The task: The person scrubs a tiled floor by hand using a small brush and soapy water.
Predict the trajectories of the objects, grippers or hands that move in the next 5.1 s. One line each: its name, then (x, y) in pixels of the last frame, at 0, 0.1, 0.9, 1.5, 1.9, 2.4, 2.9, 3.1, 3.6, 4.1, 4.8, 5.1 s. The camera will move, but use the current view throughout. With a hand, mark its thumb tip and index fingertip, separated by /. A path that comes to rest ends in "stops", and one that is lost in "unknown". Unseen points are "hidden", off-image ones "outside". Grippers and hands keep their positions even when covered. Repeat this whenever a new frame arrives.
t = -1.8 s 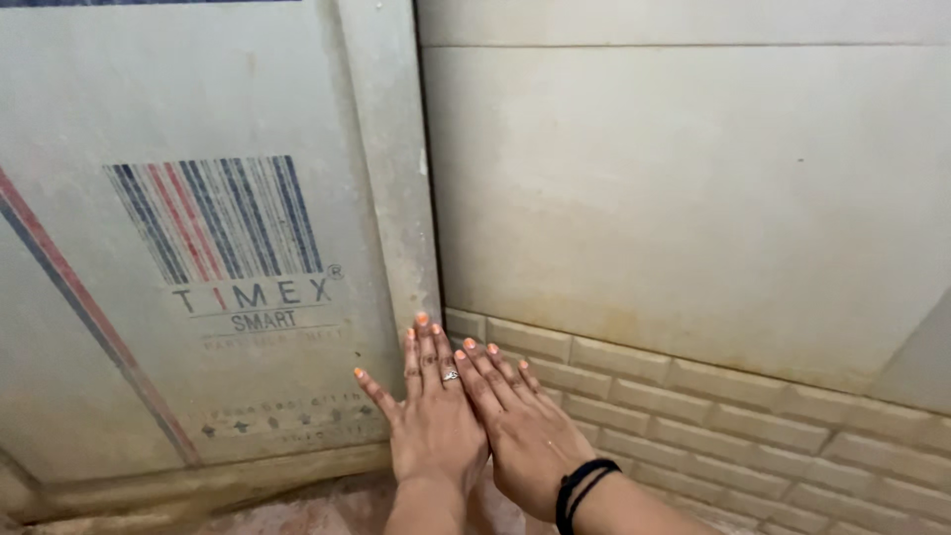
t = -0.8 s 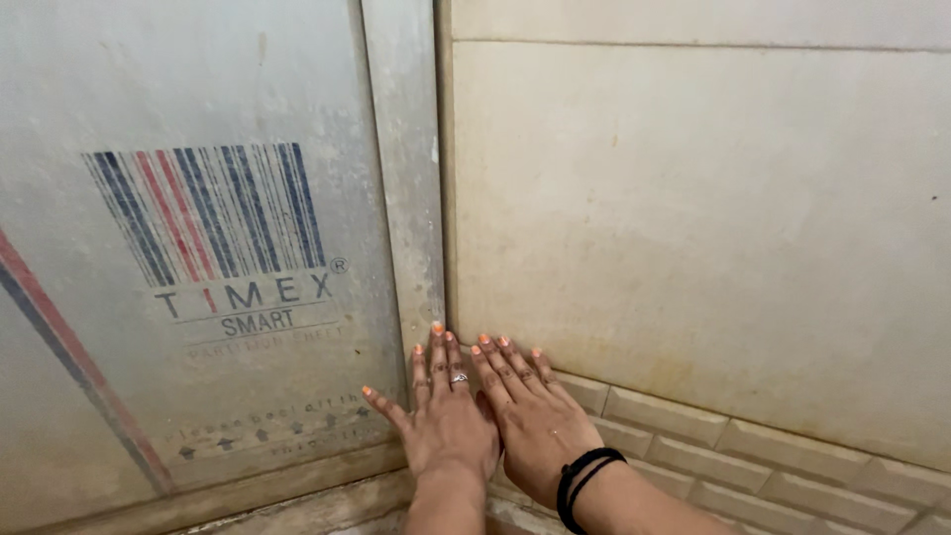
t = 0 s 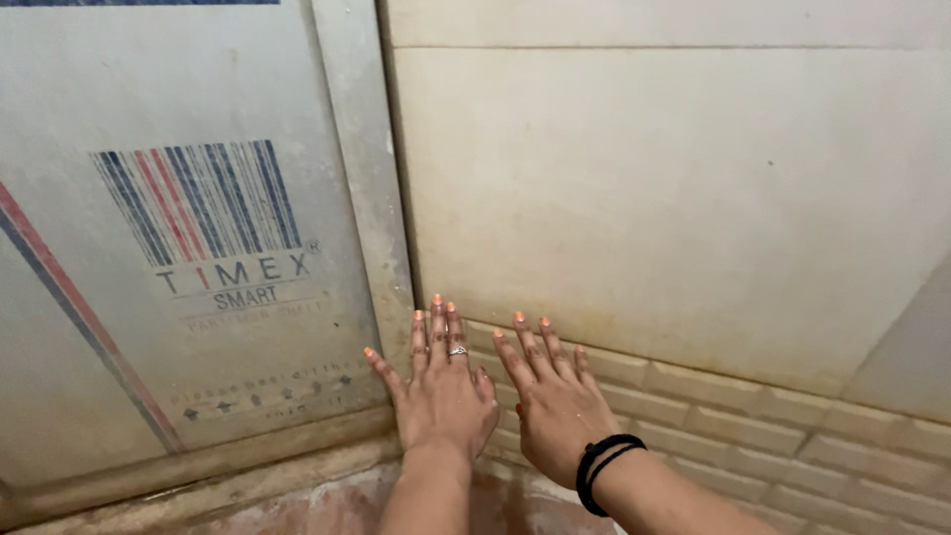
left hand: (474, 378)/(449, 309) (496, 383)/(470, 311) (755, 465)/(737, 386) outside outside outside outside outside outside outside outside outside
right hand: (528, 403)/(500, 330) (552, 414)/(523, 340) (771, 498)/(754, 408) outside outside outside outside outside outside outside outside outside

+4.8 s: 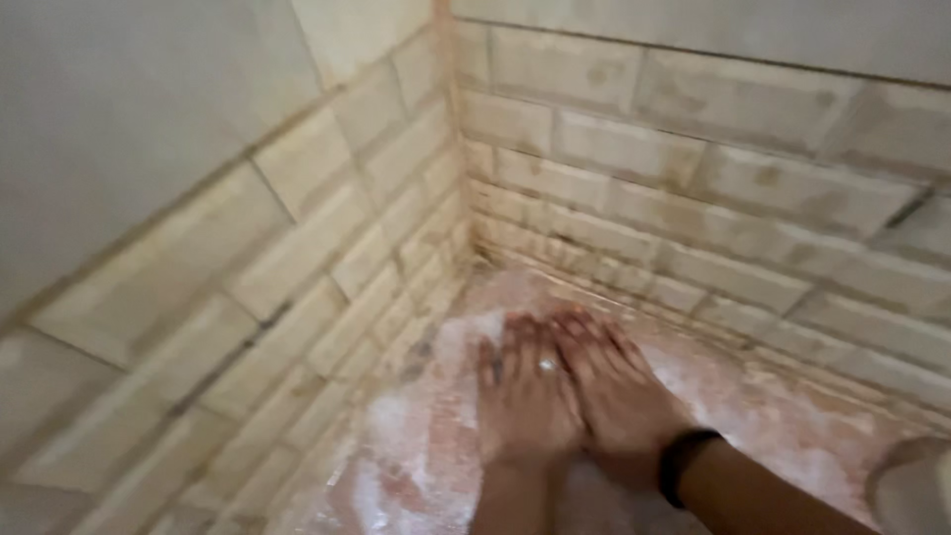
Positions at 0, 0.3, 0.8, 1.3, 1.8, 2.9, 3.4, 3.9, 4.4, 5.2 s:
blue-grey oval scrub brush: (547, 361) (589, 437) (630, 381) (709, 492) (698, 407) hidden hidden outside outside outside
left hand: (563, 378)/(538, 326) (605, 440)/(576, 385) (655, 385)/(631, 339) (738, 507)/(699, 438) (720, 410)/(691, 366) outside/(435, 485) outside outside outside outside
right hand: (572, 400)/(560, 330) (608, 472)/(601, 398) (659, 435)/(649, 354) outside/(721, 460) (710, 477)/(711, 373) outside/(453, 499) outside/(262, 530) outside outside outside

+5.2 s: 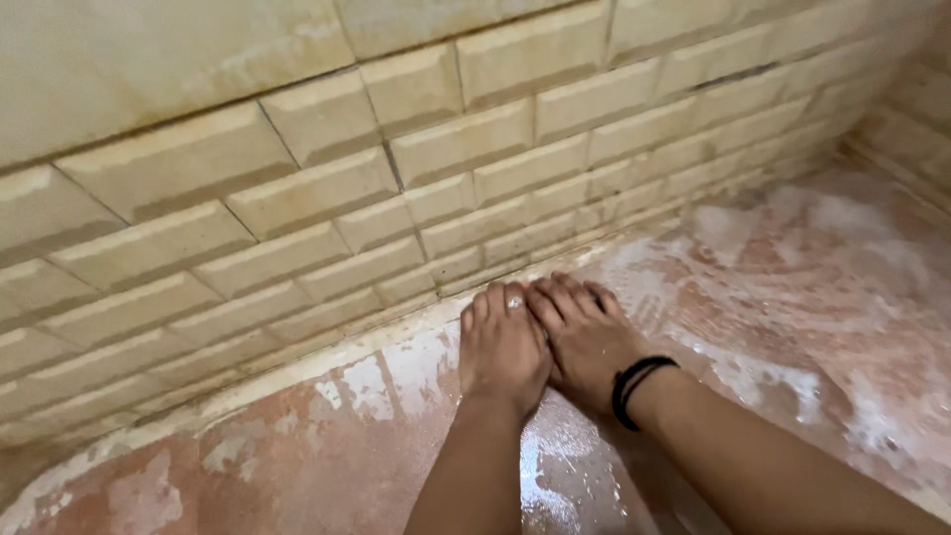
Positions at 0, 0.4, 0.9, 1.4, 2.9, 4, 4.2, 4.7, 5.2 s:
blue-grey oval scrub brush: (538, 312) hidden hidden hidden hidden hidden (814, 493) (775, 451) (736, 410)
left hand: (533, 324)/(520, 294) (575, 400)/(545, 346) (557, 325)/(541, 281) (566, 392)/(550, 338) (718, 401)/(697, 341) (831, 463)/(807, 403) (848, 497)/(820, 425) (833, 394)/(814, 335) (721, 408)/(710, 346)
right hand: (537, 356)/(535, 291) (578, 424)/(566, 358) (555, 339)/(559, 286) (555, 424)/(564, 349) (698, 446)/(713, 368) (807, 512)/(820, 429) (823, 522)/(830, 447) (830, 444)/(845, 367) (725, 446)/(727, 380)

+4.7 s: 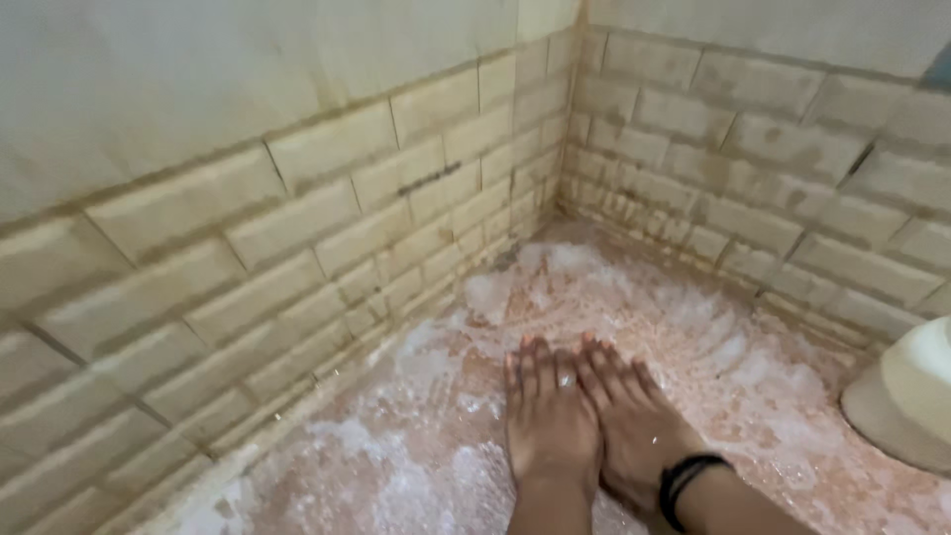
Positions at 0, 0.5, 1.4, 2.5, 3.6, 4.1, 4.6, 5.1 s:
blue-grey oval scrub brush: (564, 463) (521, 441) (365, 447) (207, 467) outside outside outside outside
left hand: (580, 393)/(557, 347) (503, 446)/(480, 391) (384, 447)/(380, 397) (189, 509)/(124, 449) outside outside outside outside
right hand: (595, 437)/(586, 364) (530, 478)/(509, 415) (409, 508)/(383, 423) (234, 515)/(193, 445) outside outside outside outside

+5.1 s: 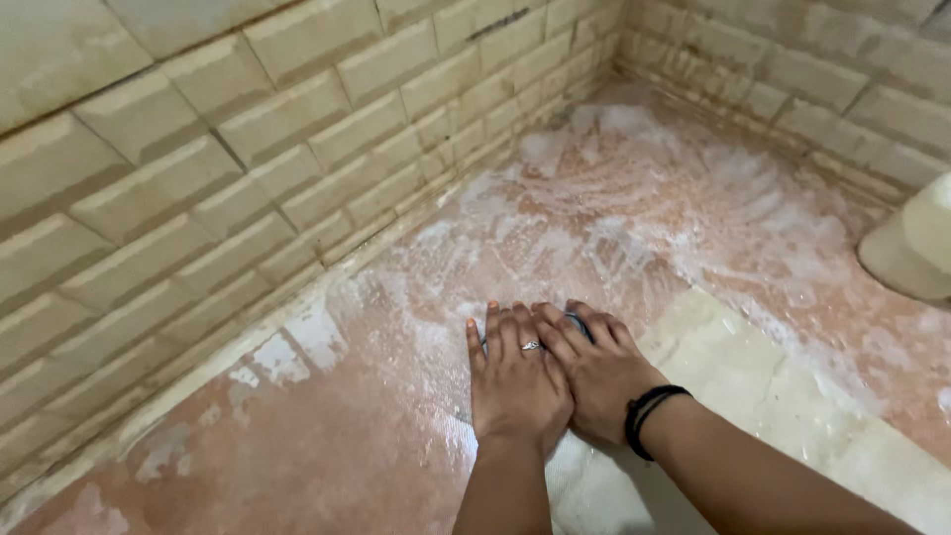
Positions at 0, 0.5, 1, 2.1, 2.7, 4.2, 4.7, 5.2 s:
blue-grey oval scrub brush: (547, 336) (619, 330) (662, 324) (635, 332) (609, 322) (452, 356) (308, 288) (336, 353)
left hand: (550, 360)/(519, 310) (634, 350)/(607, 296) (673, 339)/(645, 293) (634, 338)/(612, 300) (596, 334)/(577, 291) (430, 370)/(417, 341) (286, 310)/(261, 292) (321, 381)/(272, 361)
right hand: (558, 390)/(540, 323) (644, 376)/(628, 317) (668, 370)/(656, 305) (636, 360)/(632, 307) (599, 369)/(584, 307) (444, 392)/(419, 339) (330, 340)/(281, 294) (328, 388)/(283, 355)

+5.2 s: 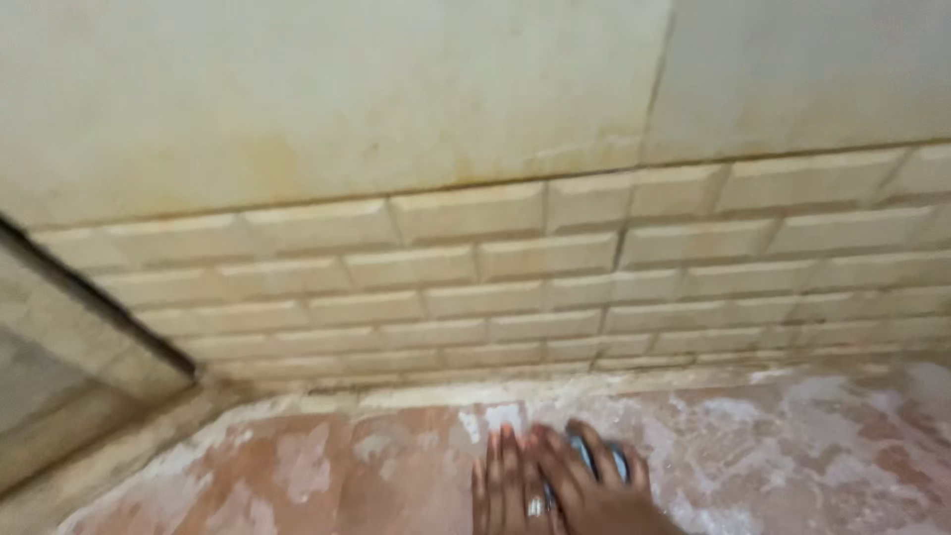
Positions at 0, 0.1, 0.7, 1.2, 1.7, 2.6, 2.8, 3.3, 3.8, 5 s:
blue-grey oval scrub brush: (582, 465) (571, 423) (522, 534) (419, 402) (407, 527) outside outside outside outside outside
left hand: (549, 482)/(520, 431) (545, 465)/(507, 403) outside/(455, 497) (393, 435)/(363, 376) outside/(336, 521) outside outside outside outside outside
right hand: (543, 488)/(529, 428) (547, 465)/(526, 397) outside/(478, 502) (399, 460)/(379, 385) outside/(350, 525) outside outside outside outside outside

